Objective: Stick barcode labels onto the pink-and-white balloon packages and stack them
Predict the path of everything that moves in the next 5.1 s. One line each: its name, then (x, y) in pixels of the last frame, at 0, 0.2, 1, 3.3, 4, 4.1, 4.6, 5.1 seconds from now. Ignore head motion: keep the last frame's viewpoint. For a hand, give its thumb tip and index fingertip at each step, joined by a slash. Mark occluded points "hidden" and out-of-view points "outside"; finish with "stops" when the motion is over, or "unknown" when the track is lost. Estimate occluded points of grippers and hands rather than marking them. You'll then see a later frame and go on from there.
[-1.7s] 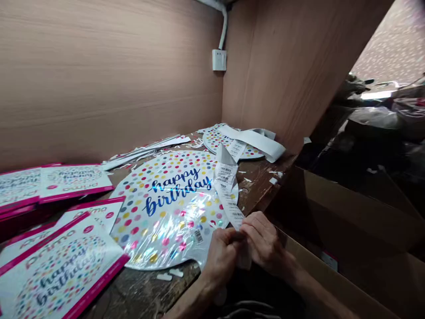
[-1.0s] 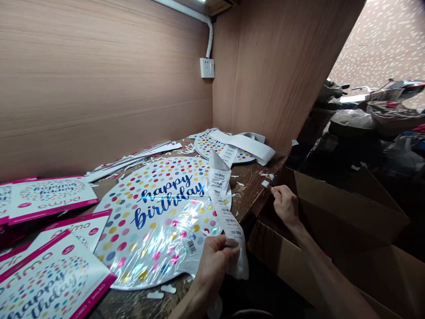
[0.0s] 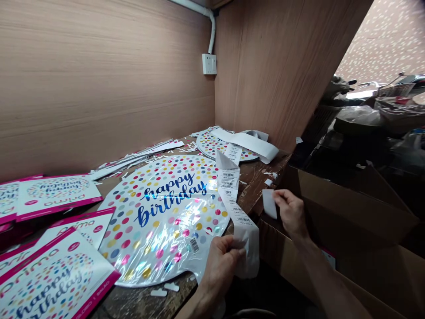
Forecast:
long barcode label backing strip: (228, 191) (228, 189) (225, 188) (153, 165) stops
white barcode label: (269, 203) (270, 183) (272, 196) hidden hidden hidden hidden hidden
bundle of pink-and-white balloon packages: (53, 285) (53, 285) (53, 285) outside outside hidden hidden hidden
left hand: (246, 253)/(250, 254) (246, 254)/(249, 253) (241, 236)/(242, 233) outside outside outside outside unknown
right hand: (275, 194)/(273, 196) (276, 186)/(272, 189) (237, 226)/(227, 225) (166, 234)/(163, 226) (66, 291)/(78, 248) (41, 296)/(73, 234) outside outside

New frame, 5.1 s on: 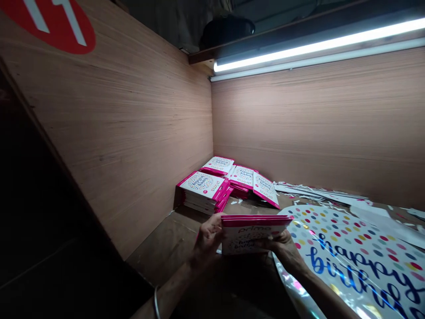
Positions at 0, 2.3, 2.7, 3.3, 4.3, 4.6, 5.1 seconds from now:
bundle of pink-and-white balloon packages: (252, 235) (302, 218) (302, 217) (303, 213) (372, 264) (352, 273) (350, 272)
small stack of pink-and-white balloon packages: (218, 165) (220, 162) hidden hidden (288, 236) (332, 222) (338, 237)
right hand: (259, 246)/(258, 238) (309, 216)/(310, 214) (309, 213)/(307, 210) (312, 212)/(311, 209) (393, 282)/(390, 263) unknown

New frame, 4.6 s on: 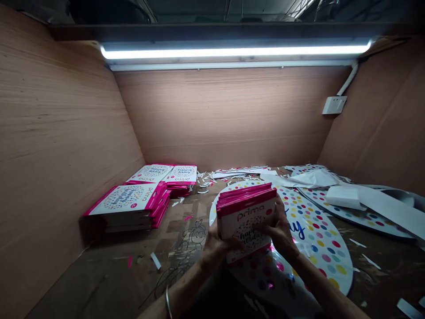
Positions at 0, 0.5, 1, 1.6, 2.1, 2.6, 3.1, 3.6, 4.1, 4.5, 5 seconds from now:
bundle of pink-and-white balloon packages: (248, 227) (251, 226) (248, 226) (248, 224) (248, 223) (244, 224) (244, 223) (245, 223) (245, 223) (249, 227) (233, 223)
small stack of pink-and-white balloon packages: (243, 195) (249, 203) (245, 207) (245, 204) (245, 204) (243, 204) (243, 202) (243, 201) (243, 203) (242, 198) (209, 203)
left hand: (242, 243)/(239, 221) (246, 251)/(236, 221) (241, 250)/(236, 235) (243, 248)/(235, 226) (244, 248)/(237, 233) (242, 247)/(237, 235) (242, 246)/(236, 236) (243, 244)/(237, 235) (243, 244)/(239, 237) (242, 248)/(234, 228) (218, 215)/(223, 215)

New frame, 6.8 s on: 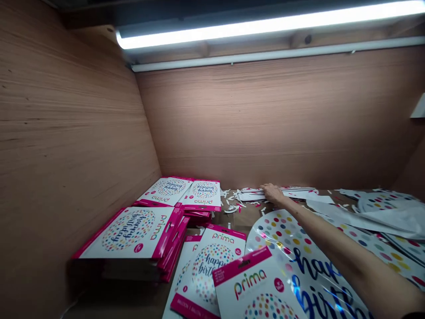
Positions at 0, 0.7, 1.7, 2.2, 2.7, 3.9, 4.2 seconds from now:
white paper band: (272, 193) (263, 212) outside outside outside outside outside
right hand: (260, 193)/(261, 191) (267, 215)/(272, 220) (309, 273)/(310, 285) unknown

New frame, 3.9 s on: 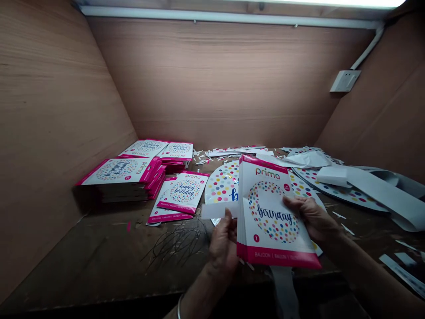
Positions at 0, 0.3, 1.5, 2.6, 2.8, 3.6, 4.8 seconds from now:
bundle of pink-and-white balloon packages: (274, 213) (255, 222) (252, 223) (253, 219) (252, 219) (251, 218) (253, 214)
white paper band: (222, 210) (231, 206) (248, 214) (251, 212) (252, 212) (252, 212) (257, 208)
left hand: (232, 206)/(242, 208) (233, 207)/(231, 216) (238, 224)/(242, 224) (263, 248)/(249, 211) (263, 251)/(251, 211) (260, 248)/(251, 211) (253, 242)/(250, 209)
right hand: (278, 200)/(273, 200) (260, 211)/(263, 217) (258, 227)/(248, 218) (257, 228)/(247, 214) (257, 228)/(246, 213) (265, 225)/(255, 218) (395, 264)/(392, 274)

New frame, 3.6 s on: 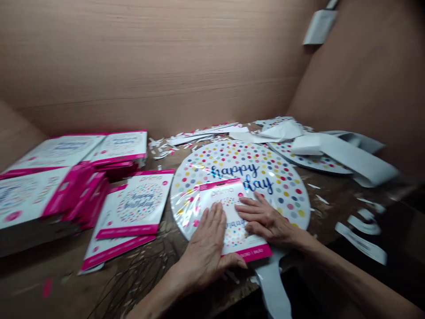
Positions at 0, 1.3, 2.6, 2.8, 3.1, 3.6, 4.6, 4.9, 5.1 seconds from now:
white barcode label: (361, 243) (361, 243) (361, 243) (361, 243) (361, 243) (361, 243) (361, 243) (356, 232) (371, 234)
left hand: (243, 263)/(228, 212) (234, 249)/(226, 209) stops
right hand: (245, 228)/(234, 220) (365, 232)/(360, 238) (374, 232)/(363, 245) (375, 232)/(366, 248) (370, 235)/(361, 240) (369, 236)/(359, 237) (346, 247)/(343, 245) (349, 234)/(347, 237) (369, 235)/(370, 237)

